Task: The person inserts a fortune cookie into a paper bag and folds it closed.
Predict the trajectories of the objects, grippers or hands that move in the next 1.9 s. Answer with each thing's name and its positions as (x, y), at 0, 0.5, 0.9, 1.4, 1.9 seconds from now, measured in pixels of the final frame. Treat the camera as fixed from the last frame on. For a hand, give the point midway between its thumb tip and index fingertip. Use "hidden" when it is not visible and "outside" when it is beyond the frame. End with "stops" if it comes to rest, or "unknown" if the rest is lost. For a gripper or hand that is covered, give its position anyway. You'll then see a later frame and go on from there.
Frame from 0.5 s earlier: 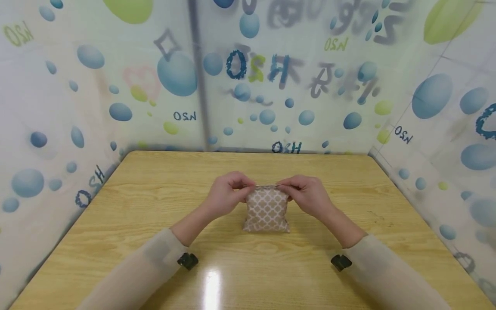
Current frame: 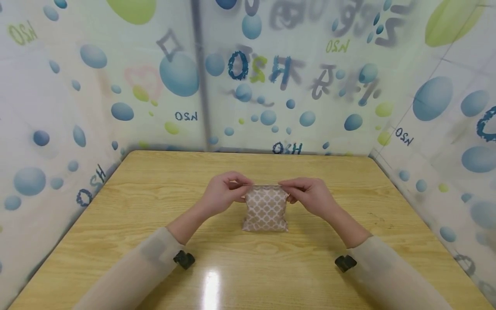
left hand: (247, 188) (254, 187) (258, 191) (252, 189) (247, 189)
right hand: (278, 187) (275, 188) (266, 189) (274, 189) (277, 190)

